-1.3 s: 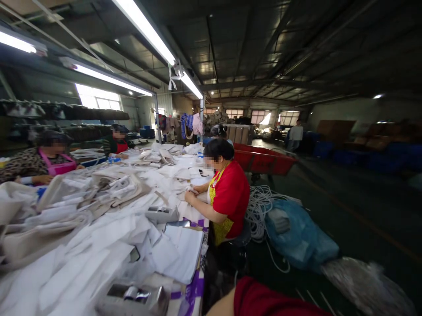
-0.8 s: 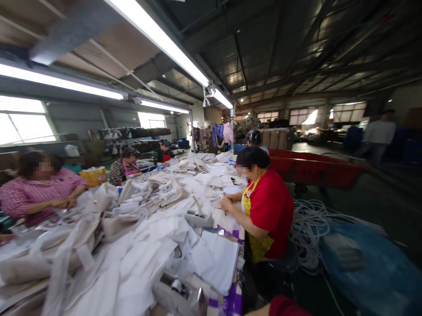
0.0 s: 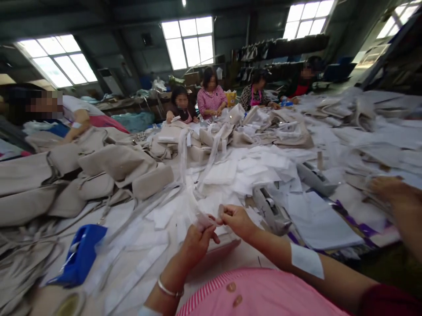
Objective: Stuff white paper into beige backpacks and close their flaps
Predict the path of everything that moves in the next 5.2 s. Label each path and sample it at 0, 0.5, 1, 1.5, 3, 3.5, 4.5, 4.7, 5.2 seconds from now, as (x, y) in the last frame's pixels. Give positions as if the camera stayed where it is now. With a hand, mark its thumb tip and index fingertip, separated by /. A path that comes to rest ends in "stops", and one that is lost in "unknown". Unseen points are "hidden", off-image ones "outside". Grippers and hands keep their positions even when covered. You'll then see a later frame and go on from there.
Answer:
beige bag covered in white wrapping sheet: (210, 241) (207, 235) (202, 231) (200, 231) (205, 225) (210, 227) stops
left hand: (215, 225)/(220, 222) (215, 221)/(211, 224) (215, 232)/(217, 239) (211, 228)/(207, 238) (212, 229)/(208, 240) (213, 226)/(211, 236) (208, 208)/(203, 216) (208, 207)/(206, 214) (208, 201)/(208, 206)
right hand: (222, 215)/(224, 220) (219, 226)/(221, 231) (217, 228)/(223, 233) (217, 240)/(219, 246) (214, 229)/(221, 233) (217, 235)/(222, 238) (206, 201)/(210, 207) (203, 200)/(210, 202) (211, 208)/(212, 211)

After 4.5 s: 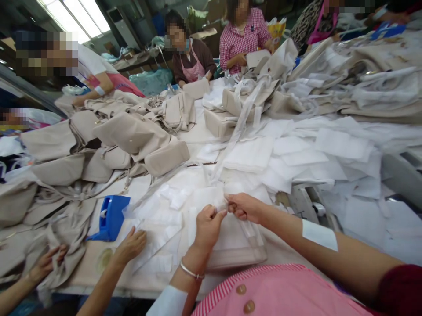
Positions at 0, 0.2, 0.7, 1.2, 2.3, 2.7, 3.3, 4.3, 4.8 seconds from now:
beige bag covered in white wrapping sheet: (223, 233) (225, 232) (227, 231) (225, 233) (225, 229) (225, 233) (227, 251) (204, 270) (206, 254)
left hand: (225, 211)/(218, 221) (226, 211)/(222, 219) (226, 199)/(226, 205) (227, 206)/(225, 206) (222, 201)/(222, 209) (227, 208)/(227, 216) (233, 225)/(234, 232) (241, 274)/(241, 280) (240, 260)/(239, 273)
right hand: (223, 200)/(229, 210) (220, 198)/(229, 202) (229, 208)/(230, 211) (223, 196)/(229, 197) (224, 198)/(221, 191) (242, 217)/(243, 210) (240, 232)/(244, 234) (233, 268)/(237, 260) (241, 243)/(239, 234)

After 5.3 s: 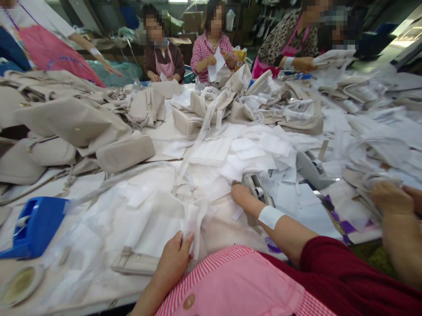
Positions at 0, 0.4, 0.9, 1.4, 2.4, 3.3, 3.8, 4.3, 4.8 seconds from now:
small beige strip: hidden hidden (231, 217) (231, 217) (231, 217) (240, 218) (247, 219) (229, 228) (247, 222)
right hand: (232, 195)/(234, 193) (240, 210)/(238, 210) (236, 193)/(236, 190) unknown

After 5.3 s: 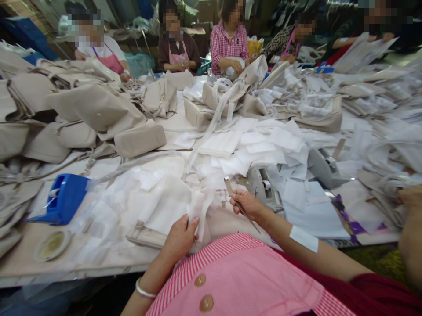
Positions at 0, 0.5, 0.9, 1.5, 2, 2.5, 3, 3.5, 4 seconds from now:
small beige strip: (244, 214) (249, 214) (236, 218) (234, 223) (233, 223) (232, 228) hidden hidden hidden
right hand: (231, 195)/(233, 197) (231, 200)/(232, 198) (223, 199)/(221, 194) (222, 194)/(219, 200) (214, 203)/(215, 205) (210, 206)/(213, 208) (206, 211)/(203, 213) (205, 212)/(202, 214) (199, 212)/(198, 216)

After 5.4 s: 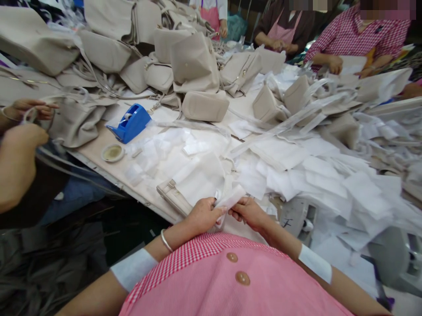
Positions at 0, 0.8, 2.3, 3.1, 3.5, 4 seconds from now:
beige bag covered in white wrapping sheet: (194, 189) (194, 188) (195, 191) (195, 191) (200, 192) (205, 193)
left hand: (226, 208)/(222, 212) (225, 208)/(221, 213) (227, 215)/(221, 222) (225, 214)/(221, 222) (230, 212)/(221, 221) (232, 215)/(223, 218)
right hand: (229, 205)/(231, 213) (239, 230)/(228, 217) (222, 204)/(224, 208) (225, 219)/(220, 213) (231, 221)/(224, 215) (299, 238)/(299, 225)

